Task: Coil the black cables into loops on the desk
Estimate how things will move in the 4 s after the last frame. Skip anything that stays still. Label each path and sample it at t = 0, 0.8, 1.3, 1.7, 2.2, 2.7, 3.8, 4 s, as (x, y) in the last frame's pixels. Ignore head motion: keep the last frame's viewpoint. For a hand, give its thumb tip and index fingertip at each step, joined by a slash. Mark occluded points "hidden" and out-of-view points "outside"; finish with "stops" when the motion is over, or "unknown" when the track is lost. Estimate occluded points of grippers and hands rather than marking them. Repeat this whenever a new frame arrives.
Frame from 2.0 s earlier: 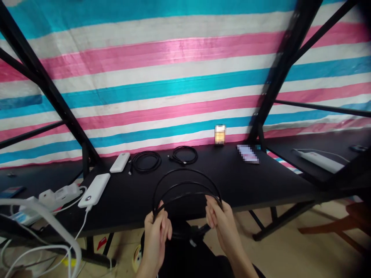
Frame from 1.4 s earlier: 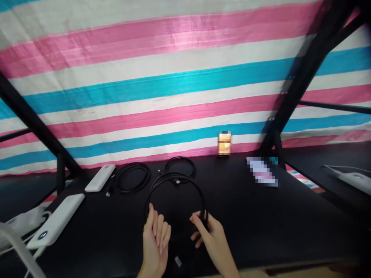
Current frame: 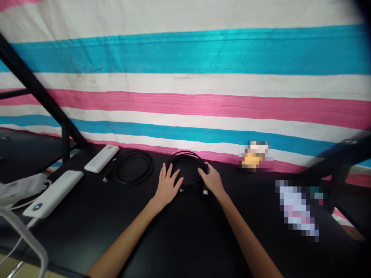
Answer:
black coiled cable: (187, 171) (177, 169) stops
black coiled cable: (133, 167) (133, 167) (129, 168) (127, 179) (135, 222) (146, 274) outside outside
left hand: (182, 177)/(178, 166) (152, 168)/(147, 165) (151, 171)/(146, 167) (147, 182)/(143, 183) (150, 245)/(154, 230) outside outside outside
right hand: (199, 168)/(201, 165) (199, 168)/(200, 162) (207, 185)/(206, 181) (205, 187)/(203, 184) (163, 233)/(155, 233) outside unknown

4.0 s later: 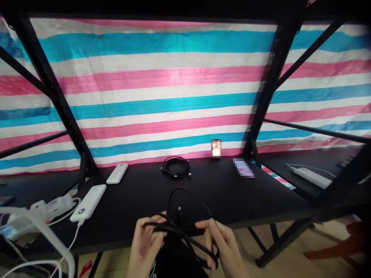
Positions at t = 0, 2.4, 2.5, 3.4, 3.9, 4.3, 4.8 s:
black coiled cable: (187, 230) (181, 225) (187, 235) (178, 206) (188, 212) (205, 201) (210, 194)
left hand: (156, 227)/(150, 221) (141, 220)/(140, 226) (159, 219)/(160, 228) (134, 198)/(134, 200) (185, 210)/(188, 218) (175, 200)/(170, 184) (183, 209)/(162, 174)

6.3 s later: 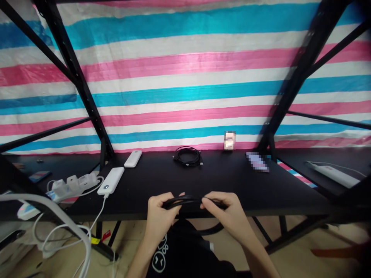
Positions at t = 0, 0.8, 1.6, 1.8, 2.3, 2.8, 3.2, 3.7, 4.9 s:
black coiled cable: (194, 210) (188, 195) (198, 210) (201, 210) (197, 201) (198, 211) (197, 212) (188, 161) (187, 155)
left hand: (183, 196)/(177, 211) (166, 189)/(167, 203) (183, 198)/(178, 211) (177, 191)/(172, 188) (177, 193)/(174, 207) (183, 196)/(176, 190) (182, 193)/(180, 208) (176, 155)/(178, 167) (173, 161)/(172, 164)
right hand: (199, 197)/(201, 211) (209, 198)/(220, 216) (208, 204)/(208, 212) (213, 207)/(212, 213) (220, 196)/(215, 207) (212, 190)/(208, 194) (209, 191)/(207, 198) (195, 163)/(194, 174) (208, 154)/(205, 155)

